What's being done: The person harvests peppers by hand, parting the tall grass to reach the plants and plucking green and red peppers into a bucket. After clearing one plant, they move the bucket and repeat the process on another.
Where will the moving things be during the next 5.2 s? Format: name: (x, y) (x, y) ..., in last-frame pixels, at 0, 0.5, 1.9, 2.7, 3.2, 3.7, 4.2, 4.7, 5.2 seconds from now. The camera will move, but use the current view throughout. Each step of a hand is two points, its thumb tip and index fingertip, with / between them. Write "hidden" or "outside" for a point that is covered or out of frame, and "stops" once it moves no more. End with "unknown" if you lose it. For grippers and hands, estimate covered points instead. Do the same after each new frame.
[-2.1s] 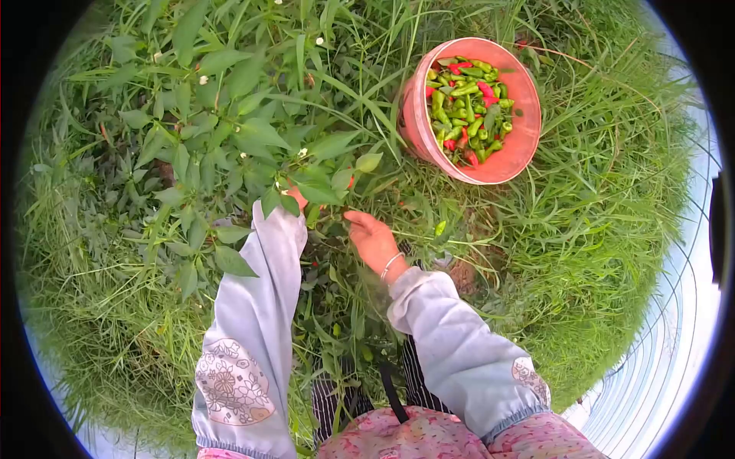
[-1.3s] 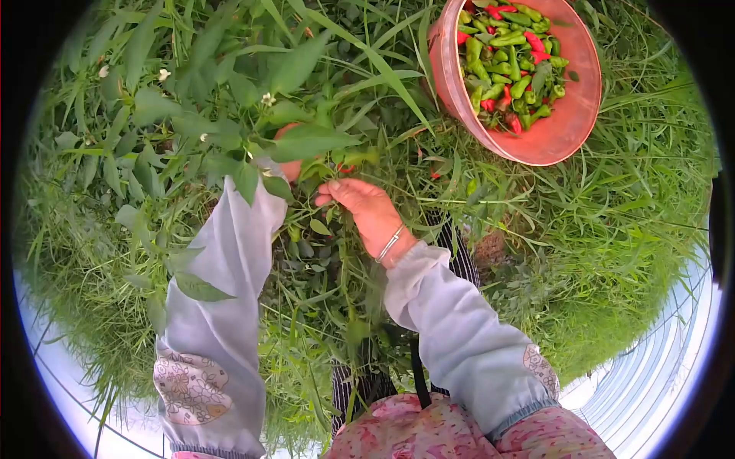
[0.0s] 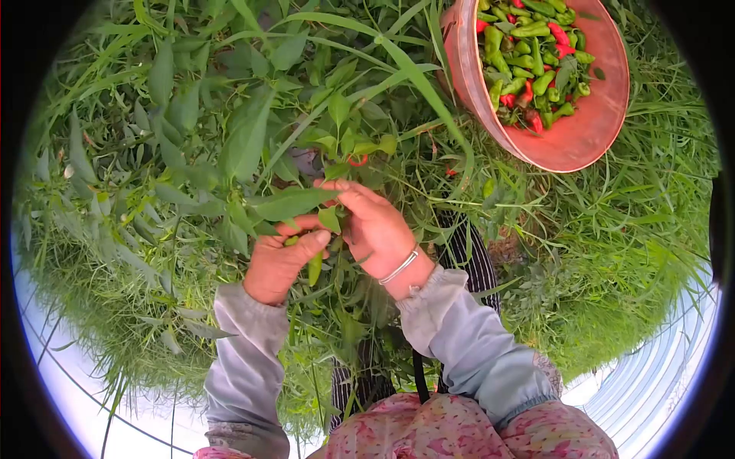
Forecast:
handful of green and red peppers: (310, 259) (320, 280) (373, 175) hidden hidden hidden (318, 172) (303, 204) (317, 213)
leafy pepper plant: (333, 201) (332, 200) (370, 199) (364, 193) (345, 191) (341, 174) (328, 184) (328, 184) (332, 196)
left hand: (325, 242)/(321, 218) (344, 270)/(345, 260) (341, 192)/(349, 168) (347, 204)/(363, 184) (333, 234)/(344, 209) (327, 214)/(340, 193) (321, 188)/(315, 161) (311, 204)/(298, 206) (338, 181)/(348, 168)
right hand: (342, 188)/(325, 192) (326, 203)/(315, 204) (324, 227)/(322, 221) (324, 223)/(319, 227) (323, 231)/(314, 228) (328, 212)/(318, 206) (323, 214)/(314, 208) (318, 225)/(313, 222) (320, 228)/(312, 222)

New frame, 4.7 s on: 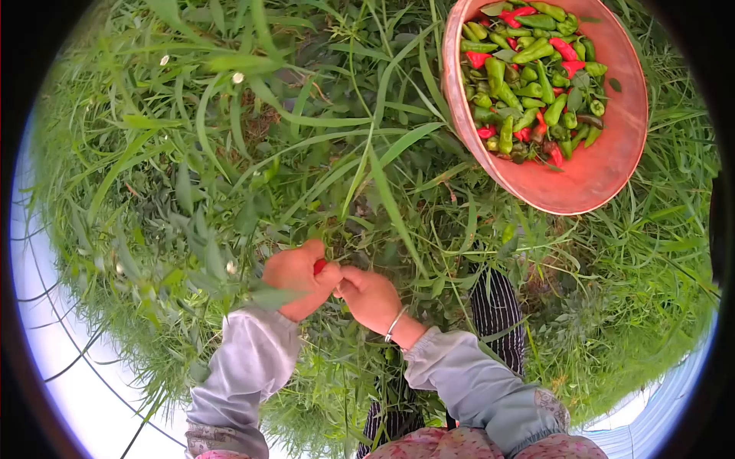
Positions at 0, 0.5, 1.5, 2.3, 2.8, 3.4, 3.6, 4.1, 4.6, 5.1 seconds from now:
handful of green and red peppers: (320, 266) (318, 288) hidden hidden (374, 177) (508, 226) (587, 112) hidden hidden hidden
leafy pepper plant: (342, 247) (346, 256) (358, 262) (365, 261) (369, 260) (341, 252) (331, 249) (331, 243) (337, 242) (351, 233)
left hand: (328, 266)/(316, 268) (338, 257)/(345, 245) (363, 189)/(356, 186) (381, 161)/(377, 151) (381, 177)/(376, 163) (507, 249)/(518, 205) (599, 177)/(596, 120) (297, 186)/(297, 164) (289, 167)/(295, 177) (326, 172)/(326, 161)
right hand: (338, 281)/(334, 277) (340, 284)/(334, 277) (340, 288)/(336, 280) (341, 301)/(340, 293) (348, 298)/(346, 291) (347, 300)/(348, 290) (345, 297)/(345, 286) (343, 288)/(341, 277) (357, 290)/(353, 279) (358, 293)/(354, 281)

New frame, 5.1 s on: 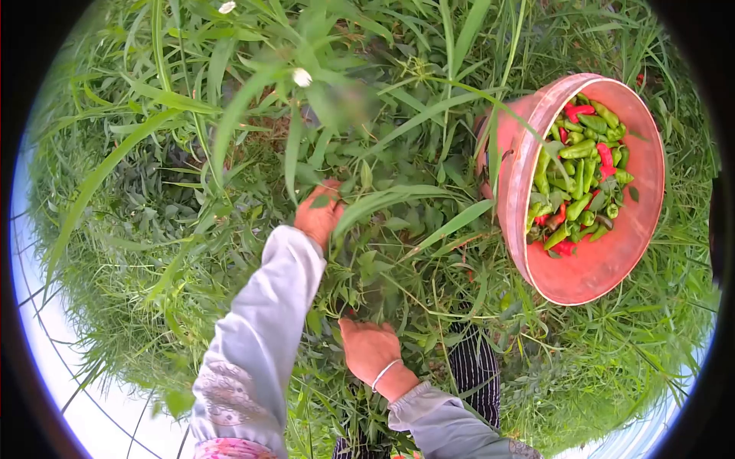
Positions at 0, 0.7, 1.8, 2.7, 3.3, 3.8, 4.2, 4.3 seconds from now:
leafy pepper plant: (354, 275) (352, 279) (376, 269) (379, 262) (374, 272) (367, 279) (378, 273) (377, 268)
left hand: (340, 203)/(343, 191) (311, 215)/(328, 195) (355, 305)/(346, 290) (307, 170)/(304, 171) (261, 201)/(271, 194) (341, 304)/(341, 297) (363, 313)/(368, 294) (362, 322)/(367, 301)
right hand: (350, 338)/(347, 324) (352, 336)/(349, 326) (357, 304)/(360, 292) (358, 308)/(356, 303) (356, 310)/(354, 305) (365, 301)/(362, 297) (380, 287)/(367, 285) (377, 284)/(362, 286)

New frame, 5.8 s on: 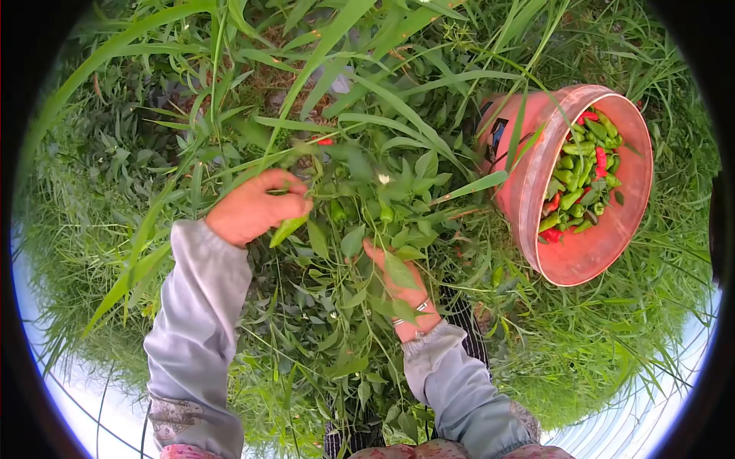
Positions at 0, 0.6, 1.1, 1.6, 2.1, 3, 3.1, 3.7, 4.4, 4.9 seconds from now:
handful of green peppers: (289, 226) hidden hidden (287, 255) (233, 344) (294, 449) (339, 454) (574, 354) hidden hidden
leafy pepper plant: (373, 229) (369, 228) (362, 226) (347, 230) (308, 343) (308, 343) (308, 343) hidden hidden hidden
left hand: (310, 207)/(304, 194) (332, 233)/(329, 211) (315, 236)/(316, 206) (308, 271)/(309, 242) (256, 355)/(233, 314) outside/(308, 422) outside/(362, 431) (573, 377)/(580, 312) (524, 50)/(528, 52) (407, 90)/(386, 39)
right hand: (365, 251)/(365, 232) (354, 257)/(359, 241) (356, 258)/(353, 243) (344, 265)/(345, 250) (377, 360)/(393, 323) outside/(313, 457) outside/(359, 452) (548, 409)/(550, 391) (600, 232)/(589, 237) (595, 232)/(590, 230)

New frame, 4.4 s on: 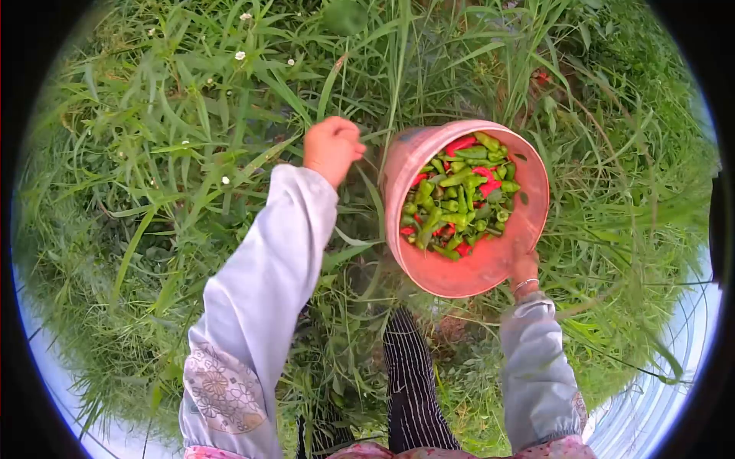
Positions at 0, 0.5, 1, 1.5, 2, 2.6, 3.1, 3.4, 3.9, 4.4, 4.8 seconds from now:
pink plastic bucket: (465, 207) (465, 205) (467, 204) (460, 220) (481, 238) (483, 239) (487, 234) stops
leafy pepper plant: hidden hidden hidden (319, 147) (319, 147) (319, 147) (319, 147) (276, 236) (212, 320) (220, 348) (227, 347)
left hand: (352, 131)/(358, 128) (313, 171)/(289, 133) (313, 223)/(312, 197) (305, 203)/(299, 164) (326, 172)/(301, 155) (304, 238)/(301, 213) (298, 252)/(290, 231) (278, 277)/(276, 257) (237, 306)/(237, 292) (241, 315)/(240, 305) (247, 312)/(248, 301)
right hand: (516, 236)/(514, 241) (518, 235)/(518, 232) (516, 238)/(515, 233) (498, 276)/(497, 269) (500, 302)/(503, 292) (501, 298)/(503, 288) (421, 341)/(419, 336) (348, 217)/(341, 198) (341, 266)/(343, 250) (260, 327)/(256, 320) (251, 365)/(246, 352)

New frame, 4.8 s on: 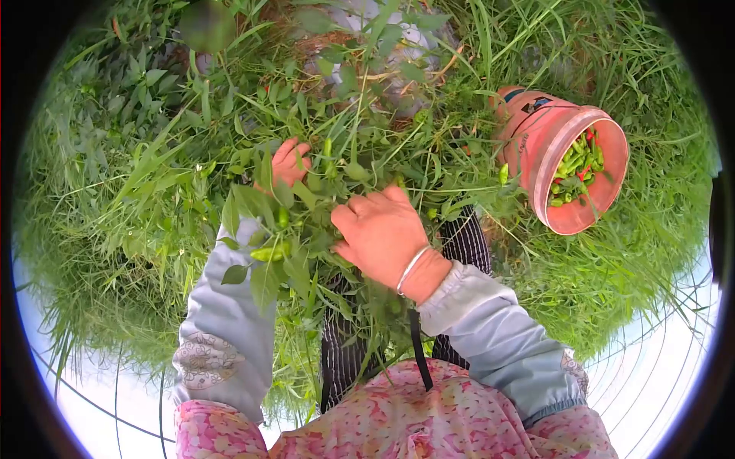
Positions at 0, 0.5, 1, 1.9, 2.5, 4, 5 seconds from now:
handful of red and green peppers: (373, 226) (373, 226) (362, 228) (394, 250) (318, 152) hidden (348, 315)
leafy pepper plant: (296, 218) (311, 214) (310, 211) (312, 216) (309, 230) (319, 216) (330, 213)
left hand: (299, 180)/(303, 165) (303, 163)/(306, 146) (307, 171)/(307, 153) (312, 180)/(314, 157) (318, 176)/(319, 154) (328, 167)/(331, 148) (332, 158)/(336, 149)
right hand: (347, 245)/(347, 222) (344, 315)/(344, 323) (340, 242)/(350, 224) (386, 270)/(384, 261) (321, 164)/(332, 155) (270, 378)/(266, 370) (349, 291)/(338, 275)

